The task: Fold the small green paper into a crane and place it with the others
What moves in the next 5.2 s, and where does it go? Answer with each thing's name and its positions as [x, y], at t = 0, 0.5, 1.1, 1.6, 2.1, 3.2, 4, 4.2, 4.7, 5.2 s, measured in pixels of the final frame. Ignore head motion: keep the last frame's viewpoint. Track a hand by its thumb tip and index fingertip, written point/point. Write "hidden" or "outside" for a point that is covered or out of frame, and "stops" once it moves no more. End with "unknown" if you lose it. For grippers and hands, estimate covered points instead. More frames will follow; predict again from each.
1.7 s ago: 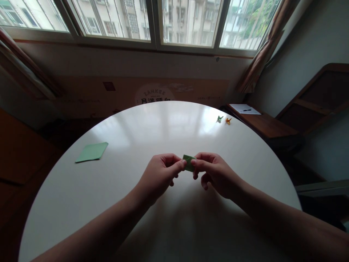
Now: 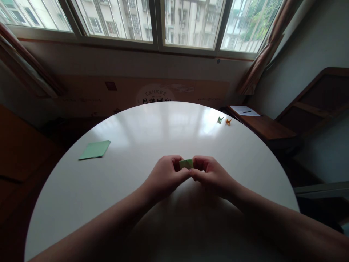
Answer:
left hand: [188, 172]/[184, 176] [186, 170]/[182, 175] [192, 169]/[188, 175] [191, 169]/[188, 176] [190, 169]/[185, 174] [192, 163]/[190, 168] [190, 164]/[186, 169] [190, 166]/[184, 172] [193, 169]/[186, 174] [195, 169]/[191, 176]
right hand: [188, 173]/[194, 176] [191, 171]/[194, 173] [190, 172]/[194, 172] [193, 175]/[192, 174] [196, 174]/[196, 174] [190, 167]/[197, 171] [192, 164]/[191, 169] [191, 166]/[192, 171] [192, 163]/[199, 169] [191, 166]/[195, 170]

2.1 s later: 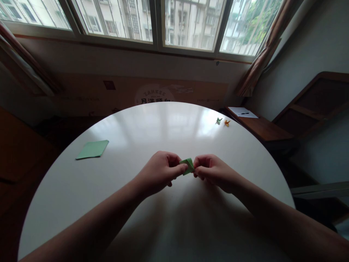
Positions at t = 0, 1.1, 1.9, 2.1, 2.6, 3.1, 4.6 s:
small folded green paper: [188, 166] [189, 163] [189, 164] [189, 165] [189, 163] [191, 161] [195, 177]
left hand: [189, 169]/[184, 174] [192, 163]/[190, 168] [190, 165]/[186, 169] [190, 167]/[184, 172] [192, 169]/[186, 174] [194, 169]/[191, 176] [182, 188]/[197, 189]
right hand: [195, 174]/[195, 174] [190, 167]/[197, 171] [192, 164]/[191, 169] [191, 167]/[192, 171] [192, 163]/[198, 169] [190, 166]/[194, 170] [200, 175]/[197, 178]

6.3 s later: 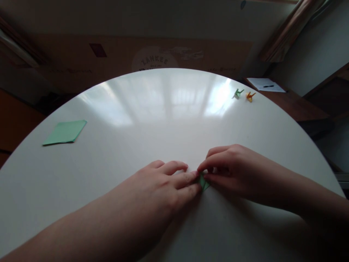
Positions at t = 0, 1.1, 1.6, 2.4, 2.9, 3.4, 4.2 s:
small folded green paper: [203, 182] [203, 186] [202, 183] [201, 177] [200, 176] stops
left hand: [181, 192]/[202, 197] [182, 193]/[203, 200] [182, 196]/[203, 198] [185, 193]/[204, 194] [186, 195]/[204, 192] [187, 195]/[202, 191] [184, 194]/[202, 189]
right hand: [210, 176]/[200, 181] [207, 176]/[204, 183] [206, 175]/[202, 181] [209, 172]/[209, 170] [213, 179]/[209, 185] [208, 177]/[205, 180] [208, 175]/[206, 179]

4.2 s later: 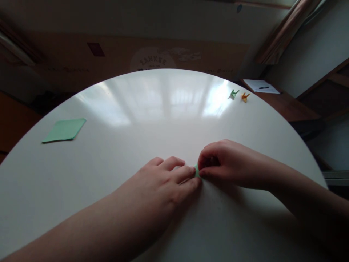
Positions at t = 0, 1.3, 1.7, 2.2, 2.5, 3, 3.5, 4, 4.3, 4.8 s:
small folded green paper: [197, 171] [194, 171] [192, 176] [179, 164] [163, 140] [181, 153] [182, 158] [184, 158] [179, 164] [178, 159]
left hand: [182, 189]/[200, 185] [191, 179]/[189, 174] [188, 182]/[190, 177] [176, 165]/[177, 163] [165, 148]/[163, 132] [177, 152]/[173, 159] [169, 157]/[176, 158] [184, 157]/[180, 156] [183, 159]/[176, 158] [174, 143]/[175, 156]
right hand: [206, 172]/[203, 176] [201, 179]/[196, 165] [197, 183]/[192, 172] [177, 172]/[183, 167] [158, 153]/[167, 151] [174, 157]/[175, 163] [176, 157]/[173, 160] [176, 166]/[174, 158] [183, 154]/[173, 160] [185, 151]/[178, 155]

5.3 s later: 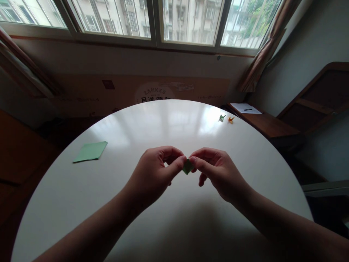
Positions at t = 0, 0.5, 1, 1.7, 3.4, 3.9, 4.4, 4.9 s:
small folded green paper: [187, 167] [187, 171] [189, 175] [188, 173] [180, 169] [177, 162] [181, 162] [183, 155]
left hand: [187, 160]/[188, 165] [188, 166]/[187, 172] [190, 169]/[188, 172] [185, 170]/[185, 173] [182, 168]/[177, 168] [180, 161]/[174, 161] [183, 159]/[177, 161] [182, 151]/[180, 150]
right hand: [189, 160]/[188, 164] [187, 167]/[188, 168] [190, 169]/[192, 170] [192, 169]/[194, 172] unknown

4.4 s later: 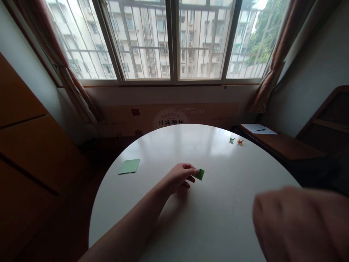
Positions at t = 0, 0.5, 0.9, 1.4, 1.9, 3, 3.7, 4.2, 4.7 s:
small folded green paper: [200, 174] [201, 168] [202, 167] [197, 168] [199, 166] stops
left hand: [201, 171]/[196, 173] [201, 165]/[198, 165] [201, 167]/[200, 164] [197, 163]/[192, 162] [196, 163]/[196, 163] [198, 167]/[198, 167] [199, 168]/[203, 165] [202, 170]/[202, 166] [198, 169]/[200, 164]
right hand: outside [203, 165]/[199, 158] [202, 166]/[200, 157] [201, 167]/[201, 161] [203, 166]/[207, 163] [203, 166]/[202, 163] [203, 167]/[201, 162] [203, 166]/[203, 163] [202, 168]/[203, 164]

